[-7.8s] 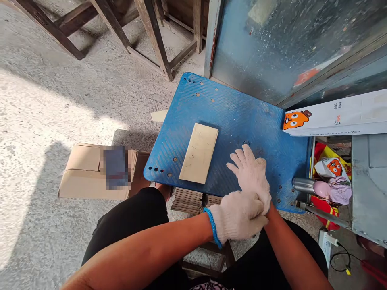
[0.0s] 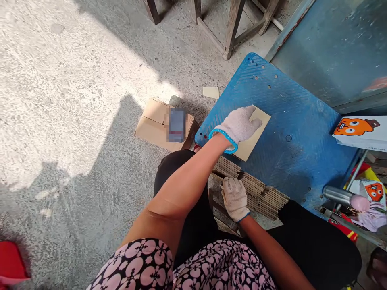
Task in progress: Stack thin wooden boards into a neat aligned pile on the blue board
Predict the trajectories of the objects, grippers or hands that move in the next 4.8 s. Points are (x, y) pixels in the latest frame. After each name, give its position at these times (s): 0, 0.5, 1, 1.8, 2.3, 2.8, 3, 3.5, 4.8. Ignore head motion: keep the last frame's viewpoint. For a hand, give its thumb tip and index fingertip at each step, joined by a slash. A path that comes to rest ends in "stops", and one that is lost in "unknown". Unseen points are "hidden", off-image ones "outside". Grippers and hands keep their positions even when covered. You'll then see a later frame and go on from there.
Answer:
thin speckled wooden board: hidden (215, 182) (243, 166) (252, 137) (248, 132) (244, 133) stops
left hand: (259, 122)/(255, 112) (257, 124)/(253, 120) (254, 129)/(252, 128) (249, 126)/(248, 129) (247, 123)/(245, 124) unknown
right hand: (225, 189)/(225, 179) (221, 189)/(219, 189) (268, 160)/(263, 158) (283, 152)/(280, 156) (290, 160)/(281, 163) (281, 159)/(277, 162) (280, 159)/(276, 163) (278, 158)/(274, 161) (283, 157)/(280, 161)

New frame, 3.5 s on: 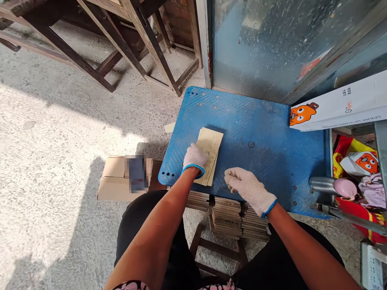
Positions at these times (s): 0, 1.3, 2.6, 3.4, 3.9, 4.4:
thin pale wooden board: hidden hidden hidden (199, 215) (197, 223) (203, 188)
left hand: (207, 153)/(195, 148) (215, 171)/(195, 154) (206, 235)/(197, 206) (193, 229)/(194, 226) (184, 227)/(186, 225) (188, 160)/(188, 152)
right hand: (226, 179)/(226, 182) (229, 177)/(232, 180) (232, 187)/(233, 186) (233, 193)/(233, 188) (205, 239)/(205, 225) (212, 191)/(209, 188)

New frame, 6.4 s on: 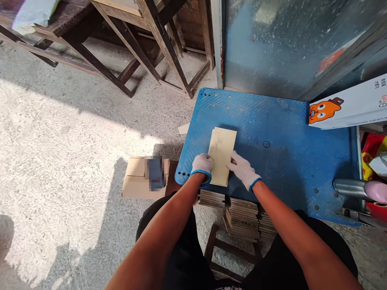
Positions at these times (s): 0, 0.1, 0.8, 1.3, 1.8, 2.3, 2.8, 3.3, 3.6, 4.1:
thin pale wooden board: (221, 156) (222, 156) (222, 156) (204, 154) (204, 154) (204, 154) (204, 154) (204, 154) (204, 154) hidden
thin speckled wooden board: hidden hidden hidden hidden hidden (220, 226) (221, 202) (228, 171) (223, 164) (225, 154)
left hand: (209, 160)/(208, 158) (209, 159)/(207, 156) (215, 163)/(210, 159) (224, 160)/(223, 152) (220, 160)/(220, 154) (223, 165)/(223, 161) (221, 164)/(222, 161) (219, 158)/(225, 161) (213, 148)/(219, 149) (213, 146)/(216, 146)

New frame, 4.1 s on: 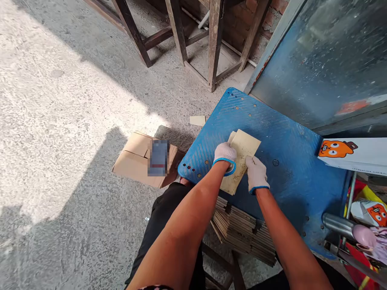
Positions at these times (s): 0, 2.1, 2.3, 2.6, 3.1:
left hand: (231, 150)/(232, 150) (247, 152)/(239, 139) (252, 153)/(244, 137) (241, 161)/(236, 147) (242, 151)/(239, 141)
right hand: (247, 157)/(244, 156) (247, 185)/(252, 177) (228, 210)/(227, 202) (218, 218)/(220, 208) (215, 224)/(217, 210)

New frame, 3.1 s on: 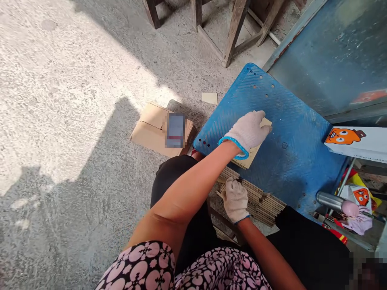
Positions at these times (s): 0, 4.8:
left hand: (267, 126)/(262, 117) (257, 144)/(249, 131)

